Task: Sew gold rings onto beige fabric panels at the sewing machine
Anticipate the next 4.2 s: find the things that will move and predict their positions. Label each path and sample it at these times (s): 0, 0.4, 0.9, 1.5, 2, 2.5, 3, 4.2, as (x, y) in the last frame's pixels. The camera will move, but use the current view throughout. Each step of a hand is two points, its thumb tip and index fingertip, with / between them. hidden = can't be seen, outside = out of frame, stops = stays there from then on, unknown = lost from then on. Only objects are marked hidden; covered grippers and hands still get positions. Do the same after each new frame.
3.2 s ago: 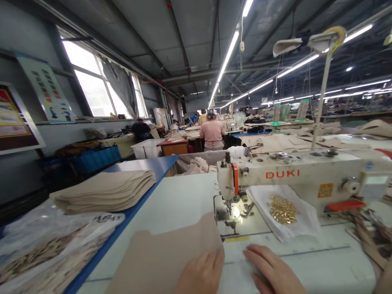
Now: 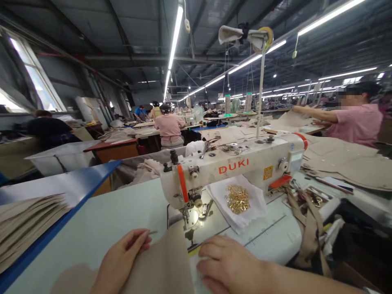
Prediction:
left hand: (150, 234)/(150, 235) (148, 235)/(148, 236) (148, 237)/(148, 237) (147, 237)/(146, 238) (146, 237)/(145, 238) (148, 235)/(151, 237) (148, 235)/(150, 237) (150, 238)/(153, 246)
right hand: (203, 285)/(201, 272) (245, 222)/(238, 218) (248, 214)/(241, 214) (223, 231)/(215, 216) (230, 232)/(219, 216) (222, 192)/(225, 193) (221, 194)/(225, 194) unknown

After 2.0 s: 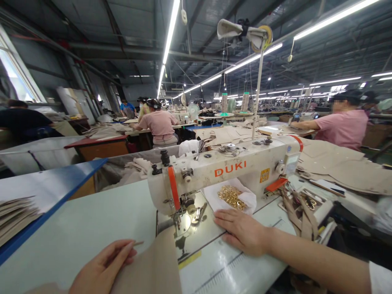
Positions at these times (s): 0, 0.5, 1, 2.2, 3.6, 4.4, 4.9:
small beige fabric tab: (138, 243) (136, 245) (135, 246) (138, 248) (136, 242) (141, 252) (156, 255)
gold ring: hidden hidden hidden hidden hidden (189, 255) (161, 255)
white bag of gold rings: (231, 198) (230, 207) stops
left hand: (129, 249)/(128, 249) (131, 247)/(135, 248) (131, 248)/(134, 249) (134, 250)/(137, 259) (130, 244)/(134, 245) (136, 251)/(139, 253) (152, 260)/(151, 261)
right hand: (225, 240)/(213, 221) (216, 195)/(219, 196) (216, 197)/(219, 197) unknown

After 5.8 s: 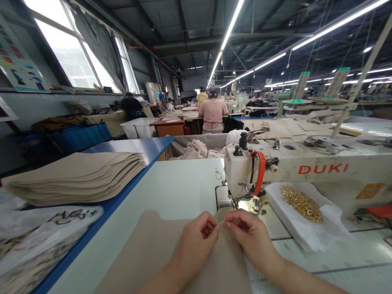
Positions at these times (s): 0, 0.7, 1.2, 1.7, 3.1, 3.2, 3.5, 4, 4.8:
beige fabric panel: (175, 257) (175, 257) (175, 257) (175, 257) (175, 257) (175, 257) (175, 257) (175, 257) (188, 271)
small beige fabric tab: (221, 224) (223, 227) (223, 228) (222, 232) (225, 233) (223, 232) (224, 231) (227, 234) (234, 227)
gold ring: (225, 223) (226, 224) (225, 229) (227, 230) (226, 233) (225, 232) (225, 232) (227, 234) (228, 227)
left hand: (218, 227)/(215, 233) (224, 227)/(219, 231) (226, 230)/(221, 231) (225, 235)/(223, 229) (226, 233)/(216, 229) (226, 232)/(216, 228) (224, 231)/(215, 229) (226, 235)/(220, 231) (225, 238)/(228, 223)
right hand: (227, 224)/(225, 221) (231, 226)/(227, 224) (227, 230)/(227, 228) (228, 233)/(229, 228) (228, 232)/(230, 238) (228, 232)/(230, 239) (226, 233)/(227, 229) (229, 237)/(231, 238) (234, 229)/(237, 230)

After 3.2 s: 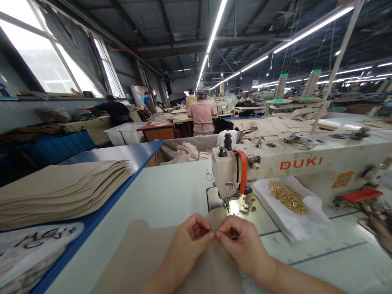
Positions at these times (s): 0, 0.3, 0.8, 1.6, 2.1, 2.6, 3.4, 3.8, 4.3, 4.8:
beige fabric panel: (165, 261) (165, 261) (165, 261) (178, 277) (177, 280) (178, 280) (177, 275) (177, 268) stops
small beige fabric tab: (214, 234) (214, 234) (218, 236) (226, 228) (226, 229) stops
left hand: (217, 235)/(207, 232) (214, 234)/(205, 232) (217, 237)/(212, 234) (217, 240)/(220, 225) (222, 229)/(225, 239) (221, 230)/(225, 238) (223, 228)/(226, 237) (224, 228)/(227, 236) stops
right hand: (219, 234)/(222, 240) (217, 236)/(218, 231) (220, 239)/(223, 240) (226, 230)/(229, 231) (229, 229)/(229, 233) (239, 236)/(232, 237) (244, 268)/(241, 263) (232, 256)/(235, 257) stops

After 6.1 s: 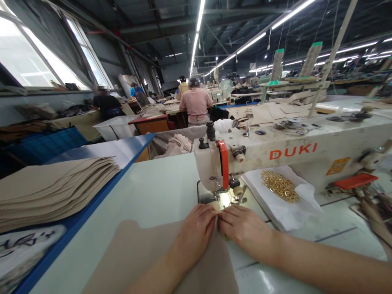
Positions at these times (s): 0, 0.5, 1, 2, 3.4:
beige fabric panel: (167, 257) (173, 242) (173, 237) (170, 246) (171, 239)
small beige fabric tab: (217, 212) (218, 202) stops
left hand: (215, 217)/(220, 218) (216, 203)/(221, 204) (216, 202)/(221, 204) (213, 210)/(219, 202) (215, 207)/(219, 200)
right hand: (222, 234)/(221, 229) (224, 218)/(219, 213) (224, 217)/(219, 212) (223, 226)/(221, 223) (222, 221)/(221, 218)

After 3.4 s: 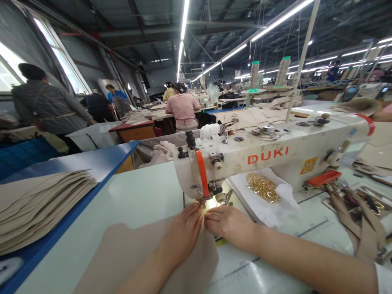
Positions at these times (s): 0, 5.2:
beige fabric panel: (153, 257) (132, 190)
right hand: (209, 230)/(208, 227) (196, 262)/(190, 267)

